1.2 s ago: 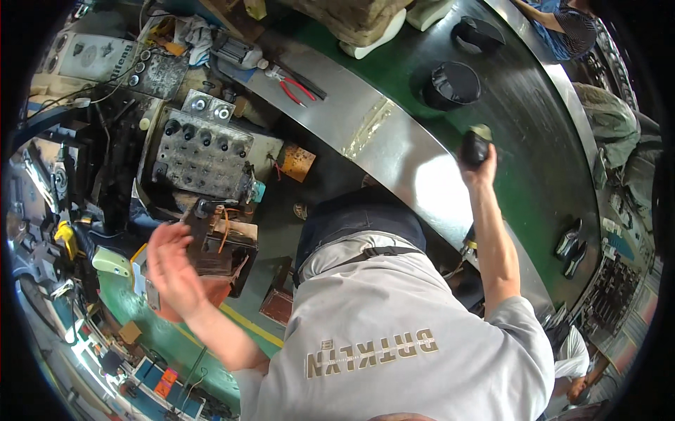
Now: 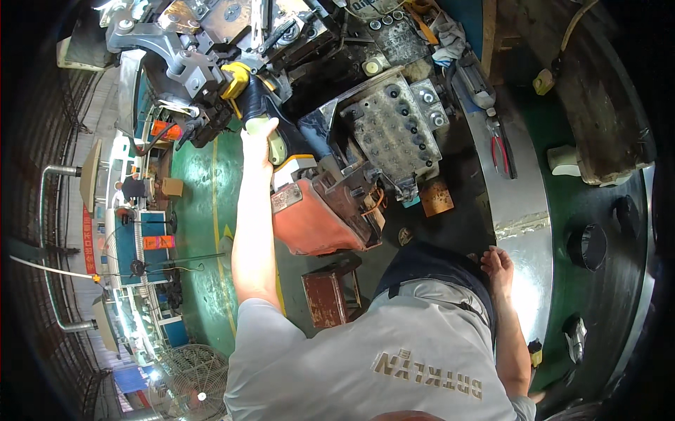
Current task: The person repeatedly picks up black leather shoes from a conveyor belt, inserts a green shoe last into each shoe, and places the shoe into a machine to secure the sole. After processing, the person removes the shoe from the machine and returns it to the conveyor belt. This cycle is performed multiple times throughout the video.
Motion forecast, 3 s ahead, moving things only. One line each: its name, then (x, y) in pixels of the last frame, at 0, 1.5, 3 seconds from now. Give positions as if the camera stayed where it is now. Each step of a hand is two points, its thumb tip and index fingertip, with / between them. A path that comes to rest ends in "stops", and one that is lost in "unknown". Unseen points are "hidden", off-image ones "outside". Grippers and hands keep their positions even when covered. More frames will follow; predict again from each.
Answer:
black leather shoe on green last: (263, 118) (510, 241) (583, 269)
left hand: (277, 123)/(258, 116) (483, 226)/(500, 228) (554, 263)/(557, 244)
right hand: (494, 251)/(490, 248) (510, 250)/(496, 235) (575, 254)/(576, 260)

